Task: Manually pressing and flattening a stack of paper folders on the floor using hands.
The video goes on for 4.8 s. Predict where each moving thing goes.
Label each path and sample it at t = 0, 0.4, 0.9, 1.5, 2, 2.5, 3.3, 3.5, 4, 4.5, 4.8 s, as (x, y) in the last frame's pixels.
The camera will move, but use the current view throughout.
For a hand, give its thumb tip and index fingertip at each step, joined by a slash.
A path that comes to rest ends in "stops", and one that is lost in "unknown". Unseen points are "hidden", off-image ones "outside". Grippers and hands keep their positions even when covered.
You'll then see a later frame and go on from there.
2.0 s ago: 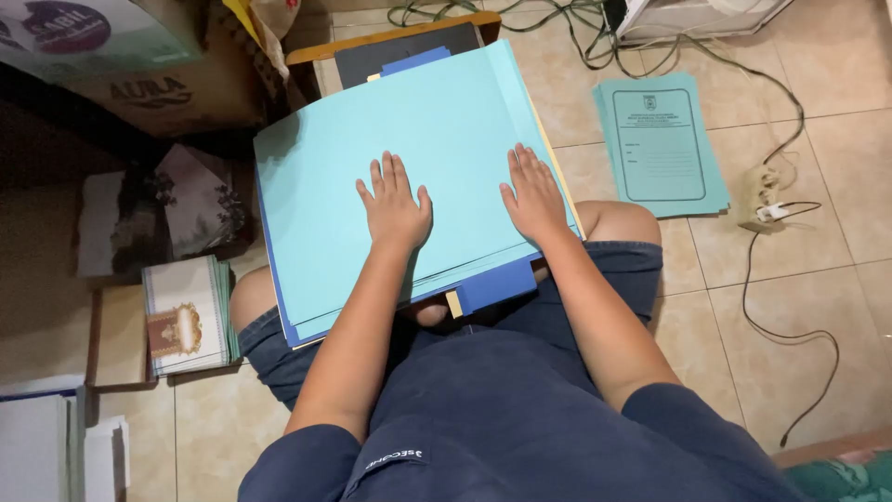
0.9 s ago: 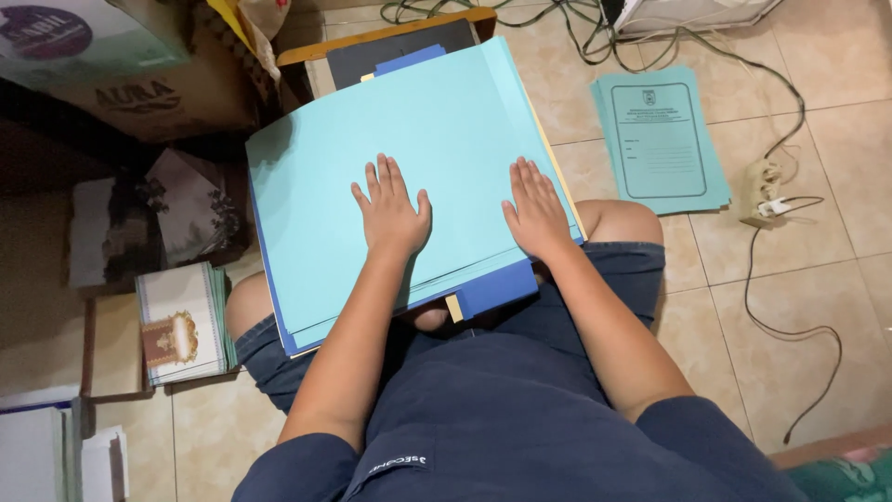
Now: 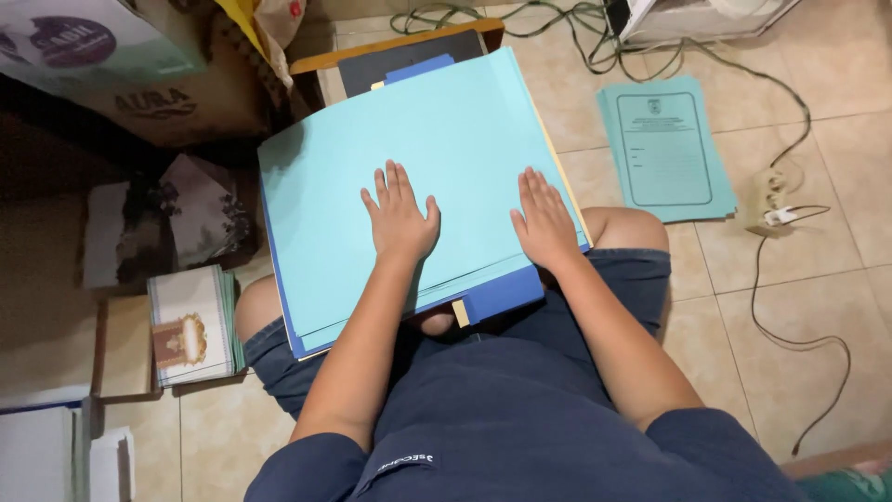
left hand: (431, 200)/(399, 170) (431, 201)/(397, 170) (424, 192)/(389, 161) (426, 192)/(390, 159) (423, 192)/(390, 164) (391, 107)/(365, 86) (411, 160)/(390, 133) (389, 106)/(362, 83) (405, 170)/(390, 145) (404, 175)/(386, 148) (404, 175)/(382, 146)
right hand: (514, 209)/(522, 176) (474, 107)/(484, 75) (489, 147)/(501, 112) (464, 88)/(479, 54) (471, 162)/(487, 131) (478, 181)/(497, 147) (480, 185)/(499, 148) (483, 184)/(502, 147) (484, 187)/(513, 155) (448, 98)/(472, 64) (465, 106)/(480, 72)

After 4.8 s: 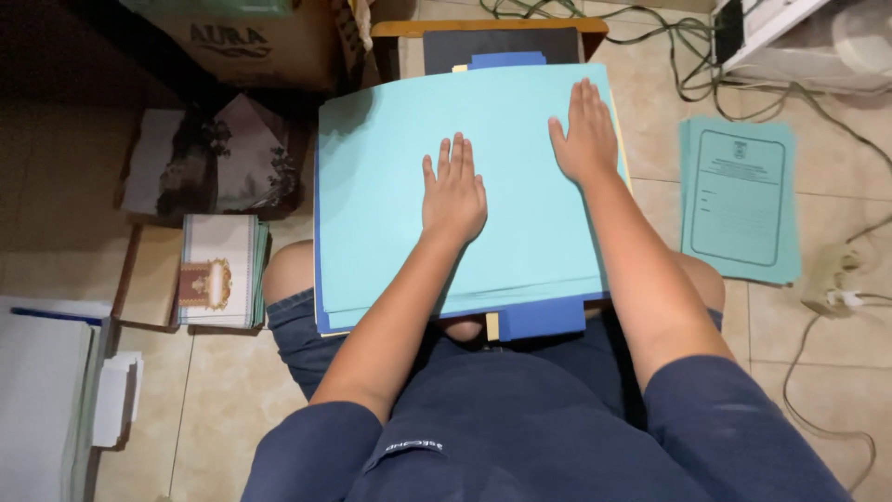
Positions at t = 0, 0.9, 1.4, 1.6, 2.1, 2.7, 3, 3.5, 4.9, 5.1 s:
left hand: (477, 179)/(461, 143) (456, 175)/(445, 143) (490, 185)/(471, 152) (496, 248)/(485, 208) (474, 84)/(453, 56) (491, 217)/(481, 183) (482, 111)/(462, 79) (479, 182)/(465, 146) (480, 172)/(468, 139) (477, 171)/(459, 137)
right hand: (556, 119)/(581, 85) (490, 104)/(506, 63) (564, 177)/(591, 147) (561, 178)/(587, 147) (564, 181)/(592, 149) (562, 181)/(592, 151) (565, 181)/(595, 152) (567, 178)/(600, 145) (559, 177)/(588, 143) (552, 90)/(581, 55)

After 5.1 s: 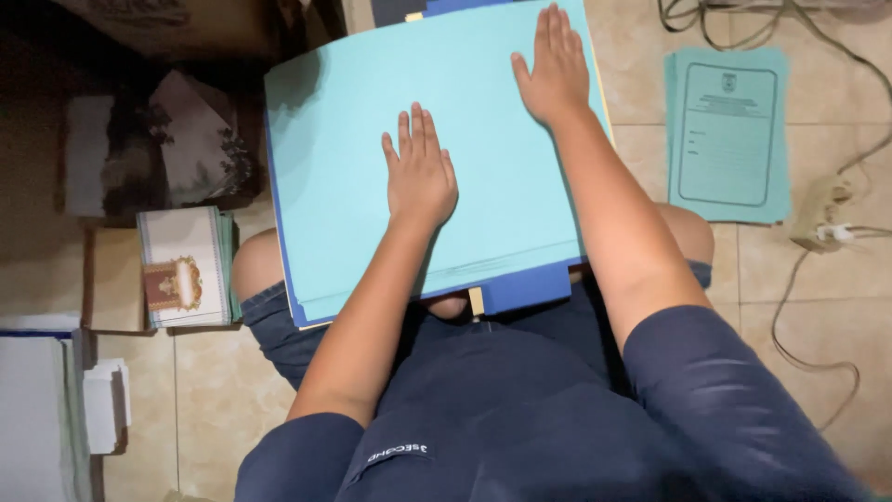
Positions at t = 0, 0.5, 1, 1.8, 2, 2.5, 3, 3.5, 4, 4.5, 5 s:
left hand: (442, 153)/(420, 116) (439, 144)/(416, 105) (427, 74)/(400, 43) (436, 84)/(413, 50) (445, 82)/(419, 48) (457, 195)/(450, 159) (442, 158)/(415, 121) (440, 148)/(418, 114) (438, 153)/(414, 118) (450, 135)/(419, 100) (463, 121)/(440, 82)
right hand: (519, 55)/(548, 12) (531, 136)/(557, 95) (537, 188)/(564, 146) (529, 179)/(560, 137) (531, 178)/(561, 137) (531, 186)/(560, 147) (521, 102)/(556, 58) (552, 198)/(573, 158) (524, 58)/(545, 19) (536, 155)/(562, 115) (540, 185)/(570, 143)

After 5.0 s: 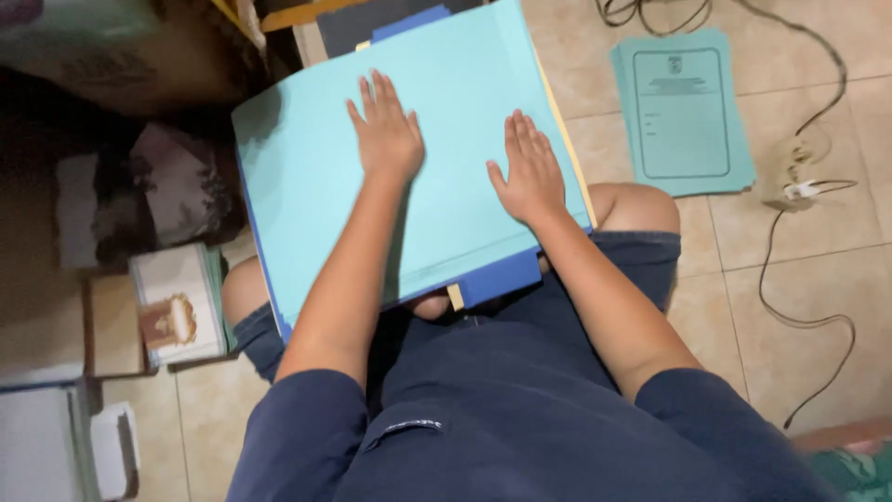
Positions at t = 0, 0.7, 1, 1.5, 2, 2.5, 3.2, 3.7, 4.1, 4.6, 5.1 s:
light blue printed paper folder: (683, 112) (683, 112) (681, 102) (698, 50) (524, 118) (501, 122) (467, 129) (461, 127) (463, 126) (462, 129) (459, 120)
left hand: (411, 114)/(383, 81) (421, 149)/(403, 119) (422, 148)/(403, 119) (421, 157)/(398, 124) (431, 151)/(411, 130) (435, 156)/(414, 129) (420, 155)/(394, 123) stops
right hand: (493, 162)/(514, 117) (643, 143)/(652, 138) (629, 156)/(654, 160) (701, 95)/(704, 92) (525, 193)/(524, 190) (578, 160)/(578, 141) (558, 171)/(560, 136) (553, 165)/(554, 131) (543, 171)/(556, 137) (534, 157)/(544, 134) (517, 147)/(503, 143)

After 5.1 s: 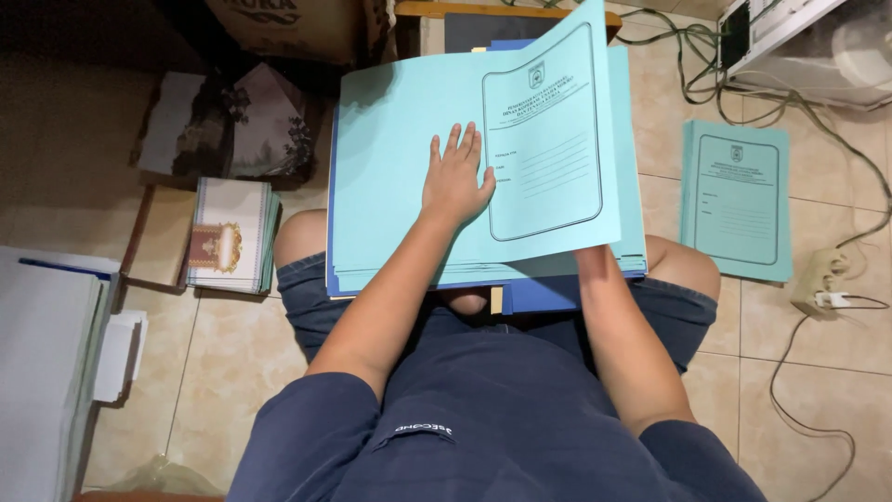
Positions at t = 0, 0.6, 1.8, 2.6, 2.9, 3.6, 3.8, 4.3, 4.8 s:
light blue printed paper folder: (548, 146) (480, 160) (493, 169) stops
left hand: (488, 170)/(478, 136) (289, 126)/(335, 109) (483, 116)/(465, 82) (500, 94)/(484, 65) (507, 204)/(495, 166) (493, 117)/(471, 81) (502, 197)/(486, 159) (486, 81)/(464, 50) (498, 151)/(487, 120)
right hand: (587, 188)/(575, 181) (479, 225)/(487, 178) (531, 188)/(545, 153) (531, 186)/(543, 151) (528, 186)/(539, 152) (529, 186)/(542, 148) (524, 182)/(541, 145) (528, 188)/(544, 149) (531, 168)/(553, 137)

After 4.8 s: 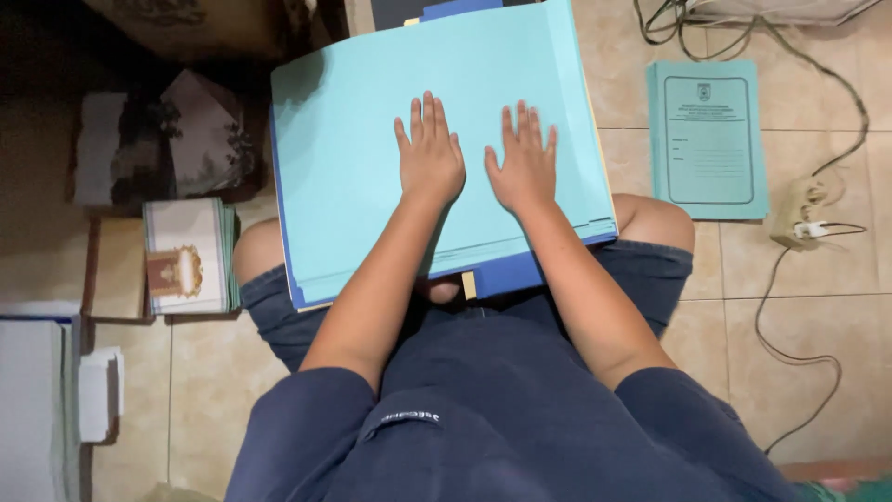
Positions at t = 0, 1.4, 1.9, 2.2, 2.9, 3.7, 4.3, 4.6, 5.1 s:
left hand: (452, 135)/(436, 103) (455, 141)/(432, 104) (457, 143)/(439, 111) (467, 152)/(440, 114) (470, 152)/(437, 109) (476, 154)/(447, 116) stops
right hand: (489, 148)/(506, 112) (568, 216)/(580, 207) (588, 198)/(579, 178) (519, 127)/(536, 87) (529, 113)/(544, 71) (550, 210)/(564, 173) (504, 36)/(522, 7) (530, 131)/(553, 98) (521, 131)/(546, 93)

